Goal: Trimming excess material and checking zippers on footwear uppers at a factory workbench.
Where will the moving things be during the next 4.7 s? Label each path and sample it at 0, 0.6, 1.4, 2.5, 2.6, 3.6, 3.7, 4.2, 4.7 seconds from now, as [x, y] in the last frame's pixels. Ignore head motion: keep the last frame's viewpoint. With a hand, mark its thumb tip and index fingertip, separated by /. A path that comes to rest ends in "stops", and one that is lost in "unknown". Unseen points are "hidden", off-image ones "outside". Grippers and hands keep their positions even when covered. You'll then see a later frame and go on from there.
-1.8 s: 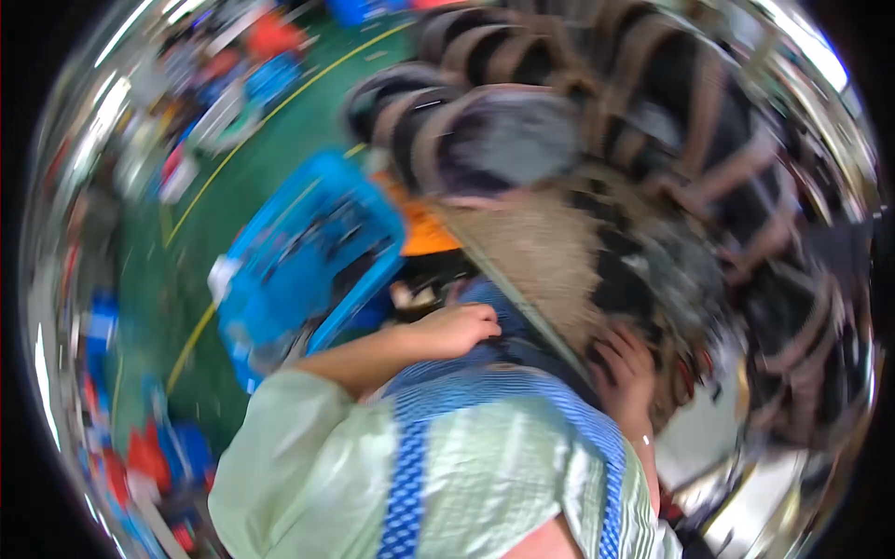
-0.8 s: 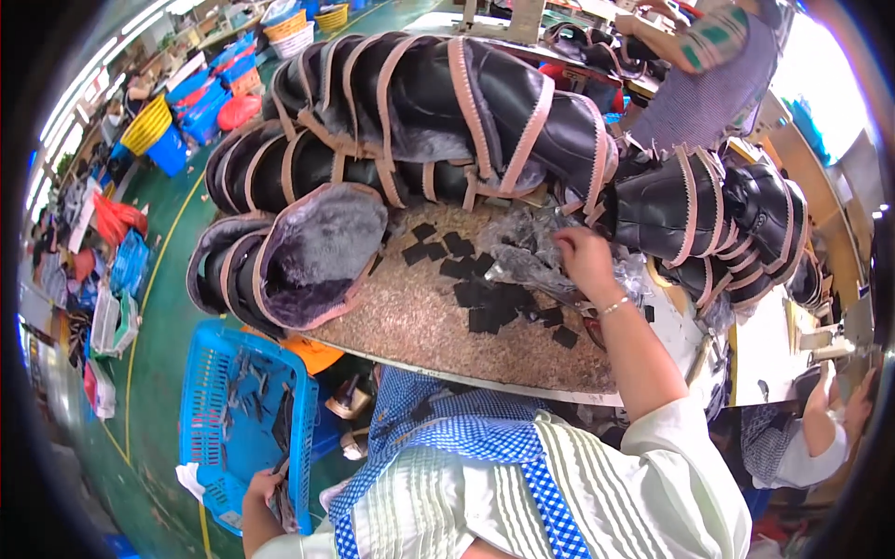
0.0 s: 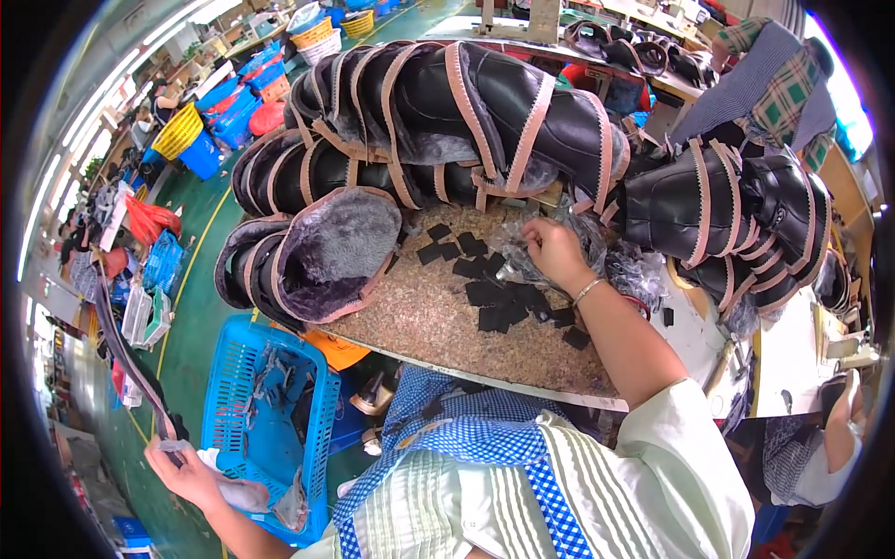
black fur-lined boot upper with zipper: [157, 408] [457, 339] [459, 339] [499, 323] [504, 319] [470, 324] [470, 320] stops
left hand: [175, 446]/[156, 437] [473, 383]/[475, 373] [355, 354]/[333, 344] [443, 368]/[445, 357] [442, 370]/[444, 358] [457, 333]/[454, 320] [454, 328]/[454, 320] [462, 336]/[456, 327] [461, 339]/[463, 327]
right hand: [533, 242]/[528, 232] [540, 257]/[537, 245] [481, 316]/[483, 288] [461, 338]/[458, 332] [459, 339]/[456, 332] [470, 320]/[466, 309] [477, 328]/[471, 316] [477, 338]/[477, 312] [474, 338]/[472, 313]

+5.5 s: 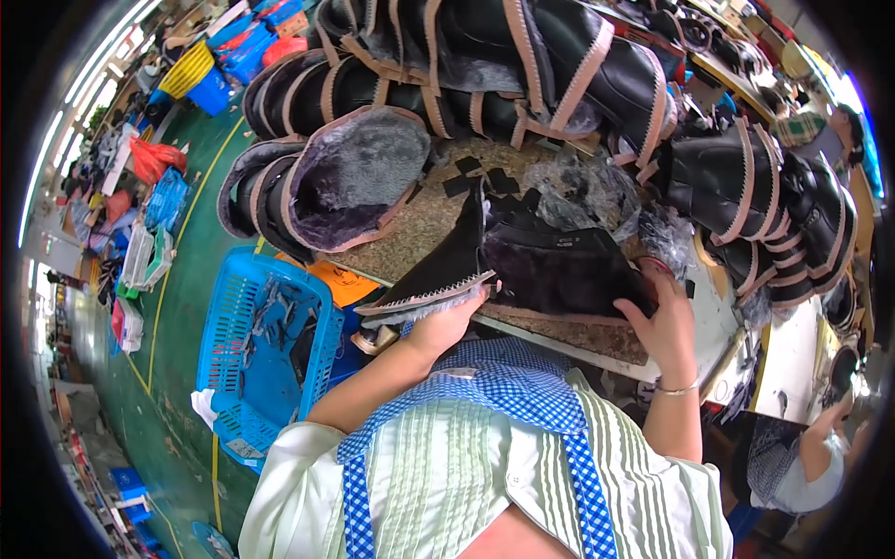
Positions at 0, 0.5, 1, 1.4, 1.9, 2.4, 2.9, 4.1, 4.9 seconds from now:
black fur-lined boot upper with zipper: [503, 266] [481, 252] [484, 272] [485, 273] [493, 277] [495, 274] [493, 274] [534, 314] [479, 352]
left hand: [480, 292]/[481, 287] [486, 284]/[494, 270] [504, 307]/[518, 291] [496, 309]/[506, 290] [514, 296]/[524, 282] [520, 308]/[522, 291] [514, 304]/[515, 290] [537, 330]/[554, 295] [518, 319]/[526, 276]
right hand: [617, 309]/[639, 279] [534, 309]/[523, 272] [554, 296]/[556, 280] [548, 290]/[556, 284] [565, 307]/[550, 317] [543, 292]/[536, 284] [538, 297]/[532, 287] [581, 258]/[578, 237] [569, 286]/[571, 234]

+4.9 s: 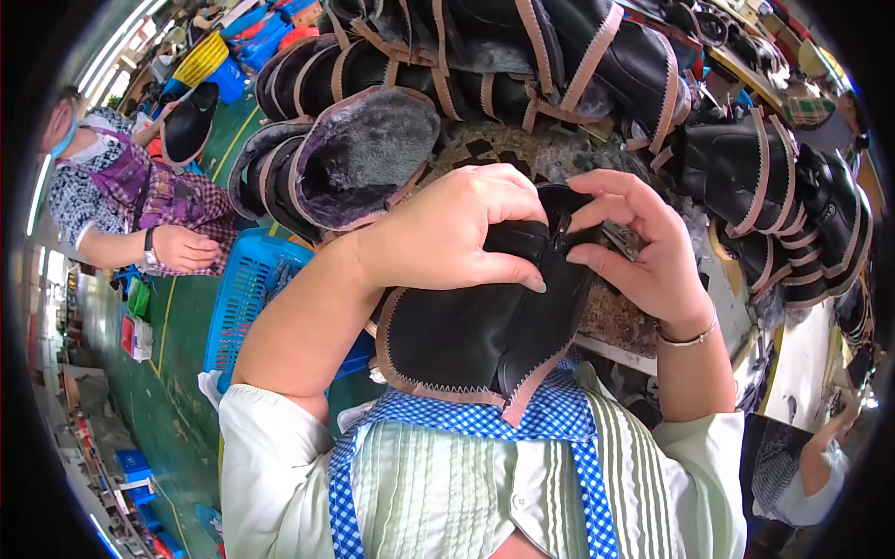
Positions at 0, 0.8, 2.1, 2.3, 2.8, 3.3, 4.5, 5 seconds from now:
black fur-lined boot upper with zipper: [482, 319] [483, 334] [503, 282] [506, 290] [484, 272] [461, 293] [453, 292] [496, 315]
left hand: [525, 286]/[533, 241] [531, 286]/[544, 194] [516, 185]/[533, 170] [521, 209]/[536, 199] [473, 181]/[493, 178] [468, 193]/[479, 199] [456, 227]/[455, 214] [509, 266]/[513, 255]
right hand: [577, 253]/[578, 195] [578, 267]/[571, 231] [602, 170]/[590, 82] [603, 189]/[586, 98] [614, 154]/[561, 135] [582, 194]/[567, 151] unknown

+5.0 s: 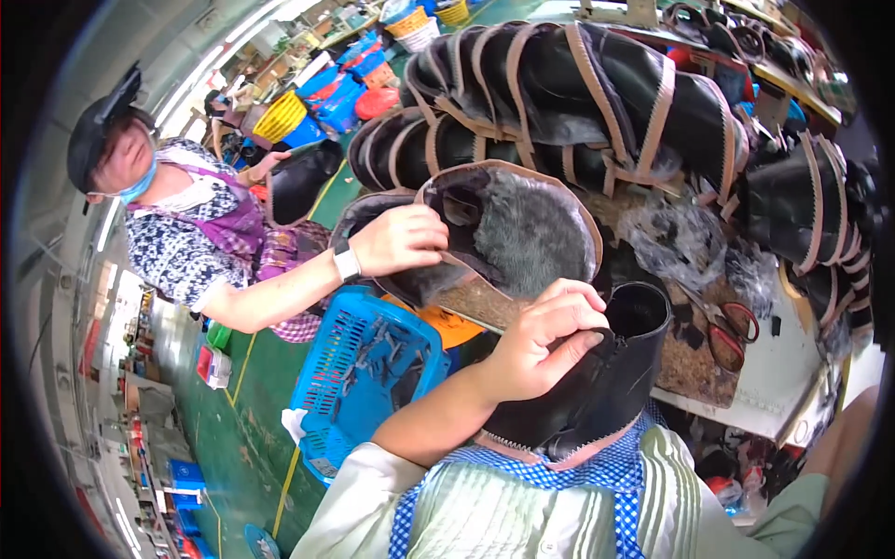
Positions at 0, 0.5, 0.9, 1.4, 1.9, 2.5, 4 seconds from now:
black fur-lined boot upper with zipper: [587, 384] [591, 384] [588, 385] [616, 304] [660, 325] [611, 372] [559, 395]
red-handled scissors: [722, 324] [722, 324] [722, 324] [722, 324] hidden hidden [689, 353]
left hand: [600, 341]/[604, 332] [608, 337]/[610, 329] [609, 327]/[612, 323] [568, 235]/[564, 225] [627, 298]/[607, 286] [627, 321]/[636, 292] [572, 362]/[598, 317]

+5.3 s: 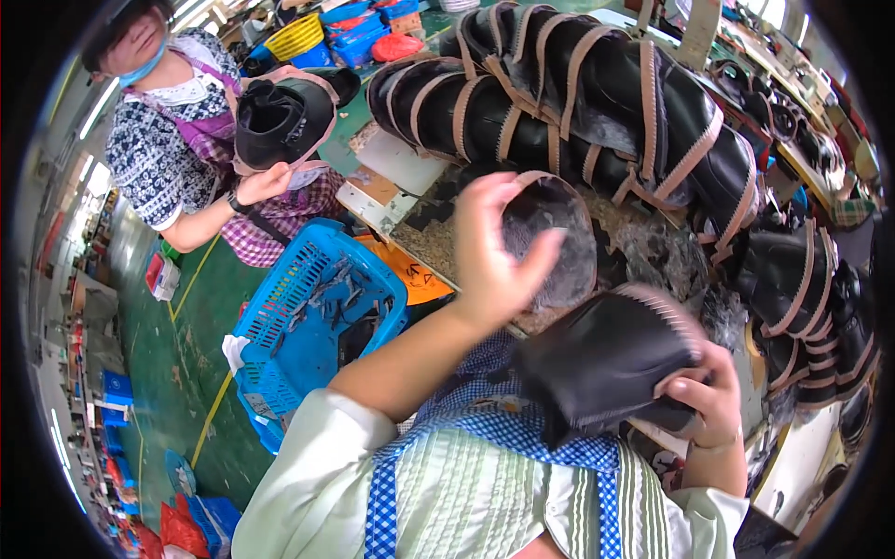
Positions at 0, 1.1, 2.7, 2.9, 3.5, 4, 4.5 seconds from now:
black fur-lined boot upper with zipper: [608, 361] [483, 198] stops
unzipped fur-lined boot upper: [294, 398] [294, 398] [555, 305] [577, 300] [561, 296] [553, 283] [527, 285]
left hand: [554, 240]/[517, 196] [356, 277]/[344, 270] [553, 382]/[582, 354] [563, 366]/[587, 344] [544, 359]/[557, 340] [548, 351]/[561, 331] [546, 352]/[561, 332]
right hand: [673, 387]/[663, 357] [510, 313]/[516, 257] [683, 266]/[679, 259] [701, 275]/[700, 267] [588, 324]/[589, 310] [583, 314]/[584, 303] [572, 318]/[580, 314]

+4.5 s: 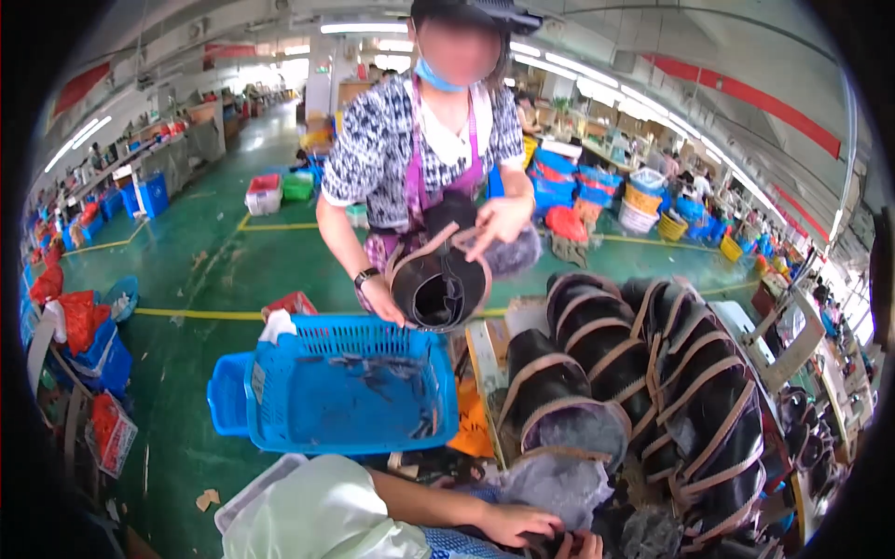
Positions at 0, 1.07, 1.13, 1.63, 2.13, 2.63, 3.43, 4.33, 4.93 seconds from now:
black fur-lined boot upper with zipper: [571, 422] [571, 422] [571, 422] [571, 422] [571, 422] [571, 422] [571, 422] [532, 359] [516, 357]
unzipped fur-lined boot upper: [559, 496] [534, 476] [532, 480] [549, 490] stops
black boot upper with tan trim: hidden hidden hidden hidden [611, 541] [642, 521] [618, 467] [603, 407] [577, 453]
black boot upper with tan trim: hidden hidden hidden [618, 444] [618, 444] [618, 444] [611, 422] [581, 372] [563, 391]
black boot upper with tan trim: [541, 377] [541, 377] [541, 377] [541, 377] [541, 377] [541, 377] [521, 355] [509, 332] [499, 331]
left hand: [527, 545]/[550, 539] [520, 546]/[542, 534] [521, 548]/[540, 535] [525, 545]/[558, 515] [574, 526]/[587, 523] outside/[590, 544] [526, 385]/[492, 356] [506, 345]/[491, 330] [483, 344]/[485, 332]
right hand: [569, 534]/[575, 535] [552, 525]/[553, 521] [540, 528]/[539, 523] [578, 501]/[567, 490] outside [664, 537]/[658, 529] [549, 456]/[573, 457] [538, 418]/[556, 409] [534, 486]/[563, 447]

